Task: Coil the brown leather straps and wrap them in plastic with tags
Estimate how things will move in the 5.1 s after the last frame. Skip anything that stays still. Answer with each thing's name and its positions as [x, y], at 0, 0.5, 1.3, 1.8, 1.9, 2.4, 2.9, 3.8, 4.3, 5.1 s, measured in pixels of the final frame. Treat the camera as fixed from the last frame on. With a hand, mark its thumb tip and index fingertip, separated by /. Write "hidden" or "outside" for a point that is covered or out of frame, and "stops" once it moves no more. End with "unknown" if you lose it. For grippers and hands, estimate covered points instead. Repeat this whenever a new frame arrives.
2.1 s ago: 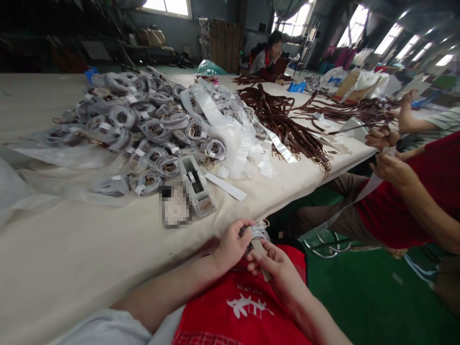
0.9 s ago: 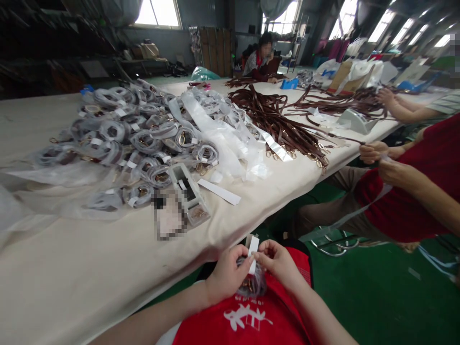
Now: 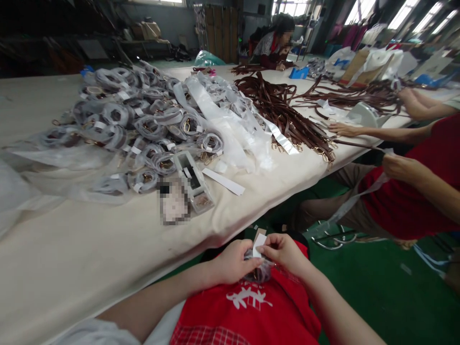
coiled strap wrapped in plastic: [258, 269] [259, 270] [250, 262] [256, 265] [256, 262] [252, 263] [253, 258] [262, 246] [250, 226] [234, 206]
white paper tag strip: [259, 245] [259, 247] [257, 254] [260, 261] [259, 258] [256, 254] [257, 250] [262, 264] [248, 243] [236, 220]
left hand: [262, 261]/[255, 260] [263, 265]/[259, 262] [260, 246]/[260, 241] [264, 258]/[265, 248] [261, 260]/[265, 248] [256, 264]/[260, 255] [259, 262]/[259, 248] [258, 273]/[257, 260] [243, 251]/[244, 240] [236, 224]/[232, 225]
right hand: [256, 247]/[262, 254] [256, 253]/[262, 256] [265, 257]/[252, 254] [270, 265]/[253, 247] [269, 264]/[255, 251] [262, 268]/[252, 241] [259, 255]/[256, 246] [266, 267]/[260, 261] [260, 251]/[248, 242] [236, 223]/[235, 221]

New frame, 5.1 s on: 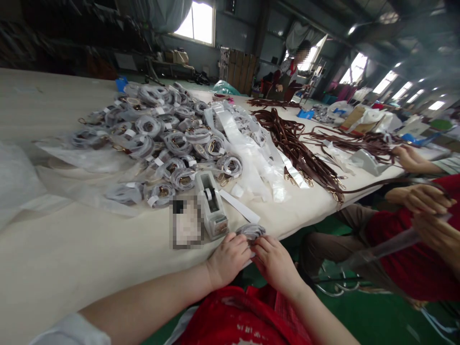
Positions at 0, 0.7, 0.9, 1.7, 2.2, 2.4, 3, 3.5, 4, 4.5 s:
coiled strap wrapped in plastic: [251, 236] [254, 238] [253, 237] [254, 231] [253, 234] [253, 235] [254, 270] [255, 269] [254, 245] [249, 241]
white paper tag strip: [252, 253] [252, 253] [252, 255] [251, 246] [251, 250] [252, 250] [255, 262] [258, 273] [256, 259] [252, 254]
left hand: [252, 257]/[248, 258] [249, 258]/[251, 258] [248, 259]/[253, 259] [255, 248]/[248, 244] [253, 250]/[249, 247] [253, 250]/[249, 250] [259, 293]/[251, 290] [256, 279]/[252, 279] [253, 272]/[254, 270] [250, 262]/[249, 263]
right hand: [253, 257]/[251, 254] [257, 253]/[253, 245] [254, 247]/[254, 250] [257, 247]/[255, 250] [255, 255]/[252, 247] [259, 255]/[254, 250] [218, 217]/[220, 222] [237, 231]/[242, 237] [261, 260]/[263, 272] [253, 257]/[254, 270]

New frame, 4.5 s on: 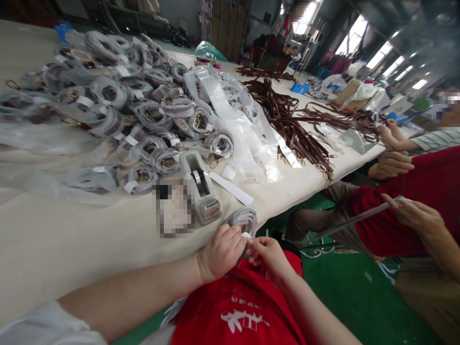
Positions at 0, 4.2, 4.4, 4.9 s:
long translucent plastic sleeve: hidden [250, 248] [251, 253] [242, 254]
left hand: [244, 243]/[243, 244] [248, 246]/[248, 252] [249, 249]/[248, 254] [246, 234]/[243, 242]
right hand: [247, 238]/[248, 250] [247, 250]/[245, 241] [248, 267]/[241, 246] [243, 273]/[238, 275]

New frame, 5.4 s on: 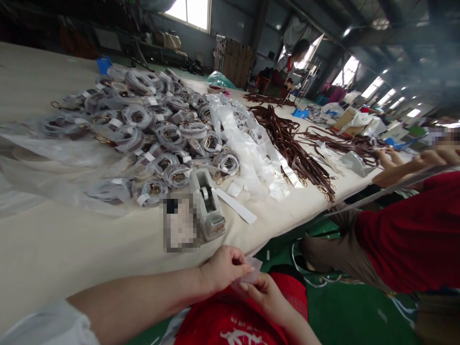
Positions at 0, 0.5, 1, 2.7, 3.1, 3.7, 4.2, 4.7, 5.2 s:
long translucent plastic sleeve: [248, 274] [244, 284] [252, 268] hidden hidden hidden [252, 311] [257, 309] [261, 311]
brown leather strap with gold clasps: hidden hidden hidden hidden [305, 167] [318, 174] [261, 234] [257, 238] [266, 237]
left hand: [250, 269]/[245, 273] [254, 272]/[246, 277] [256, 280]/[254, 280] unknown
right hand: [241, 286]/[243, 301] [239, 295]/[235, 305] [243, 287]/[238, 297] [300, 186]/[301, 185] [309, 173]/[312, 172] [334, 193]/[329, 195] [250, 294]/[248, 286] [243, 279]/[245, 284] [261, 250]/[255, 252]

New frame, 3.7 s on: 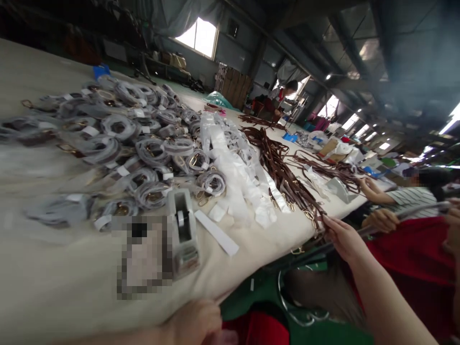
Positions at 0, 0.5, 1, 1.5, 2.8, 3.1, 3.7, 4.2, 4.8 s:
brown leather strap with gold clasps: [305, 203] [242, 273] [236, 281] [247, 279] [354, 328] [332, 314] [277, 286] [260, 286] [279, 286]
right hand: [322, 226]/[316, 227] outside [211, 344]/outside [239, 298]/[232, 298] outside outside/[304, 344] [253, 332]/[245, 313] [244, 327]/[236, 308] [272, 313]/[267, 302]

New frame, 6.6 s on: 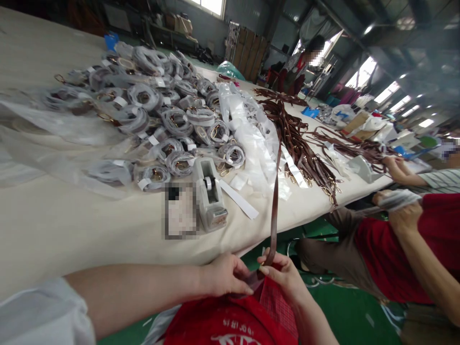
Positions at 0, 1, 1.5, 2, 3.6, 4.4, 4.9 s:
long translucent plastic sleeve: [251, 283] [248, 280] hidden hidden [296, 271] [453, 289] [333, 286]
brown leather strap with gold clasps: [273, 240] [266, 238] [324, 229] [308, 232] [341, 245] outside [345, 280]
left hand: [256, 296]/[252, 291] [256, 281]/[254, 283] unknown
right hand: [262, 269]/[260, 262] [261, 255]/[251, 253] [305, 243]/[293, 242] [297, 239]/[285, 232] [376, 218]/[332, 204] unknown

